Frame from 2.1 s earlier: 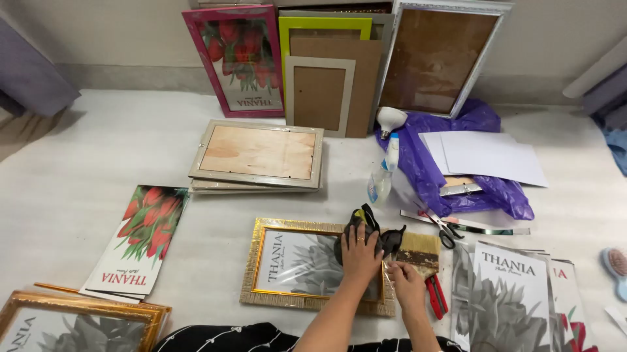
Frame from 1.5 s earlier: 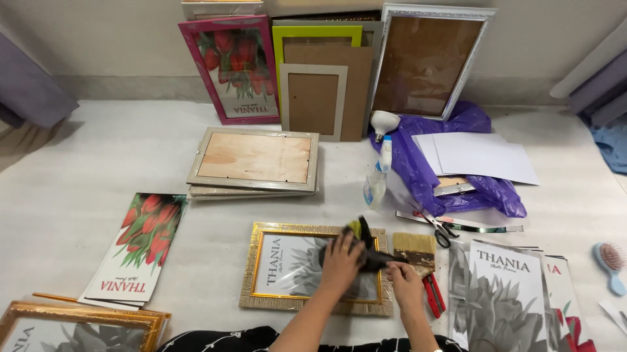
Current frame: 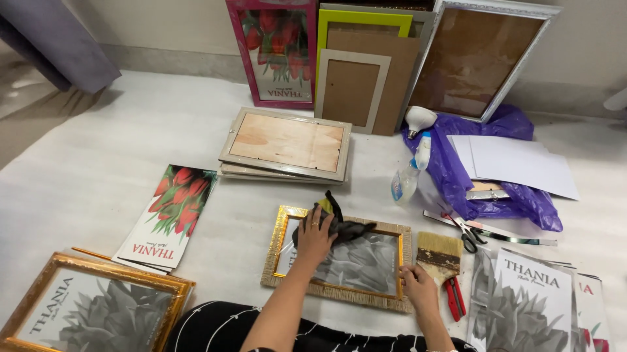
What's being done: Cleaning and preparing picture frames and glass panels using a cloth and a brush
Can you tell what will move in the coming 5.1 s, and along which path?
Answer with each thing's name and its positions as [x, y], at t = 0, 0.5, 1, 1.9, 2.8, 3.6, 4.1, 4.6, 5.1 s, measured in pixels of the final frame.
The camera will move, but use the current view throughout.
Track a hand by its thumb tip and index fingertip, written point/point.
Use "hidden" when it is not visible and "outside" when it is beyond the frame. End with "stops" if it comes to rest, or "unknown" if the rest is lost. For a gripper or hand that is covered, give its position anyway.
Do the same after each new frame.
black and yellow cloth: [333, 226] [309, 267] [300, 254] [361, 225] [281, 220] [289, 226] [291, 213] [300, 213] [315, 211]
left hand: [336, 234]/[330, 215] [305, 280]/[305, 258] [298, 270]/[298, 249] [384, 238]/[356, 213] [278, 222]/[274, 220] [313, 226]/[293, 215] [310, 216]/[303, 209] [301, 223]/[308, 212] [318, 221]/[325, 213]

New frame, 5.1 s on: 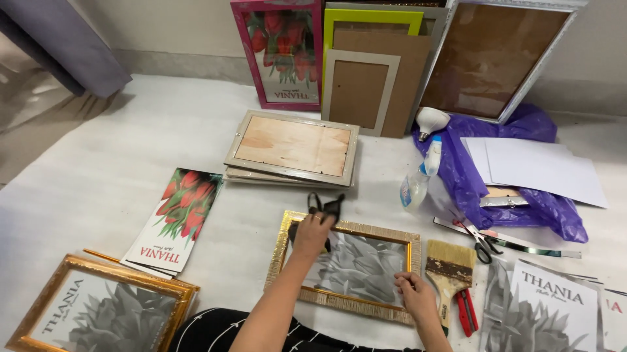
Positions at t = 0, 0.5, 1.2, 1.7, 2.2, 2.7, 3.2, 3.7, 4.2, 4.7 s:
black and yellow cloth: [319, 217] [310, 216] [297, 215] [403, 229] [406, 227] [303, 216] [397, 228] [328, 217] [331, 218] [405, 244]
left hand: [322, 227]/[329, 219] [315, 230]/[316, 218] [297, 224]/[299, 215] [408, 245]/[410, 239] [411, 243]/[411, 239] [306, 227]/[304, 216] [405, 237]/[405, 233] [327, 227]/[331, 218] [338, 231]/[336, 220] [413, 261]/[413, 252]
right hand: [402, 281]/[394, 278] [403, 281]/[395, 276] [405, 280]/[397, 275] [410, 278]/[405, 275] [417, 274]/[412, 269] [417, 272]/[411, 266] [422, 273]/[415, 267] [423, 272]/[419, 266] [423, 272]/[417, 266] [430, 271]/[426, 265]

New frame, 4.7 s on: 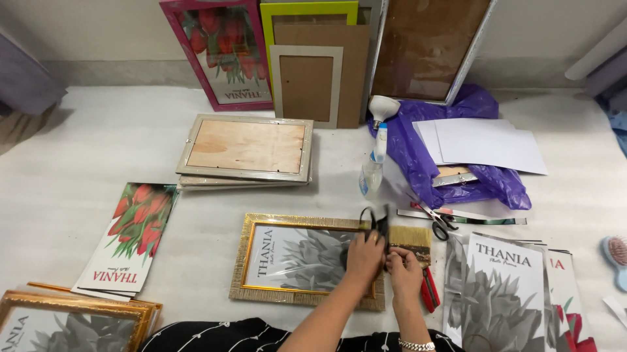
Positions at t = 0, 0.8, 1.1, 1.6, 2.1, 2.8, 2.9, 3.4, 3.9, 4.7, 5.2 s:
black and yellow cloth: [370, 233] [364, 257] [368, 239] [362, 270] [371, 243] [369, 248] [362, 274] [376, 232] [357, 294] [340, 293] [315, 290]
left hand: [380, 249]/[378, 240] [378, 273]/[379, 259] [373, 245]/[377, 233] [377, 288]/[379, 271] [378, 252]/[379, 240] [379, 256]/[378, 247] [381, 286]/[382, 270] [379, 232]/[379, 220] [365, 303]/[370, 295] [343, 300]/[348, 293] [325, 290]/[326, 285]

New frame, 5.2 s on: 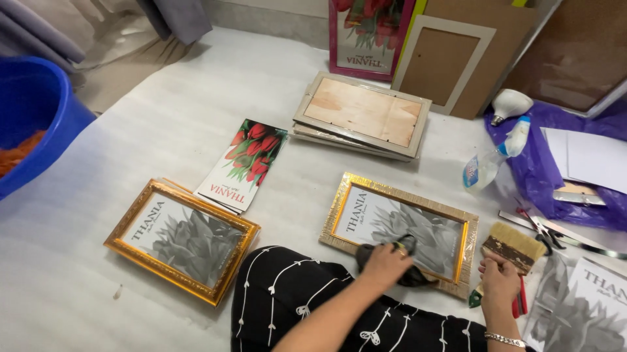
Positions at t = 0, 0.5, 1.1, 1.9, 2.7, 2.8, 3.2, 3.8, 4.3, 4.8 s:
black and yellow cloth: [394, 260] [337, 247] [334, 239] [337, 243] [397, 266] [422, 275] [402, 266] [403, 270] [387, 262] [329, 216]
left hand: [405, 263]/[406, 259] [345, 247]/[347, 246] [340, 238]/[343, 238] [348, 242]/[351, 239] [407, 263]/[409, 266] [434, 274]/[434, 277] [411, 262]/[413, 264] [411, 274]/[414, 270] [387, 267]/[396, 256] [327, 215]/[332, 208]

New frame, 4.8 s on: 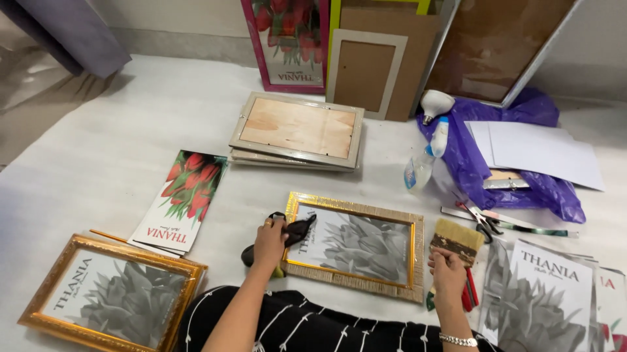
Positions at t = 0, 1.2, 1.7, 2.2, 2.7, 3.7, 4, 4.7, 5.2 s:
black and yellow cloth: [283, 238] [284, 220] [287, 213] [278, 253] [375, 272] [410, 274] [407, 271] [330, 235] [328, 223]
left hand: [281, 236]/[285, 228] [289, 218]/[292, 214] [288, 211]/[293, 204] [283, 262]/[285, 247] [389, 268]/[375, 256] [294, 243]/[280, 232] [290, 238]/[293, 228] [282, 245]/[304, 242] [288, 246]/[306, 239]
right hand: [438, 255]/[434, 252] [434, 256]/[431, 252] [431, 257]/[428, 252] [429, 255]/[425, 251] [391, 267]/[392, 262] [404, 269]/[424, 253] [407, 267]/[431, 258] [318, 254]/[328, 230] [310, 234]/[321, 213]

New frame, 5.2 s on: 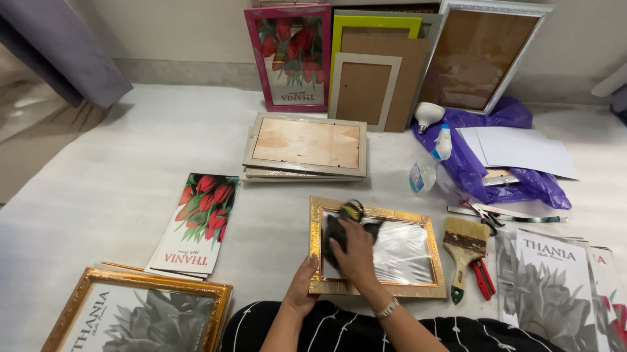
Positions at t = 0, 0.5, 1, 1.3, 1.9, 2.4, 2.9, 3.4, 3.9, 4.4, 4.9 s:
black and yellow cloth: [348, 231] [347, 256] [373, 219] [410, 247] [419, 254] [365, 254] [354, 264] [432, 275] [340, 278] [347, 272] [360, 270]
left hand: [315, 255]/[329, 248] [313, 252]/[330, 251] [317, 253]/[332, 252] [316, 252]/[332, 251] [316, 250]/[331, 251] [309, 249]/[328, 248] [308, 250]/[330, 249] [308, 249]/[318, 242] [297, 256]/[323, 253] [299, 261]/[321, 254] [302, 260]/[315, 258]
right hand: [332, 243]/[340, 221] [333, 273]/[332, 254] [363, 223]/[360, 214] [411, 232]/[416, 225] [417, 249]/[423, 238] [352, 268]/[350, 253] [338, 270]/[343, 254] [428, 275]/[436, 266] [330, 296]/[325, 281] [338, 293]/[334, 282] [348, 291]/[343, 282]

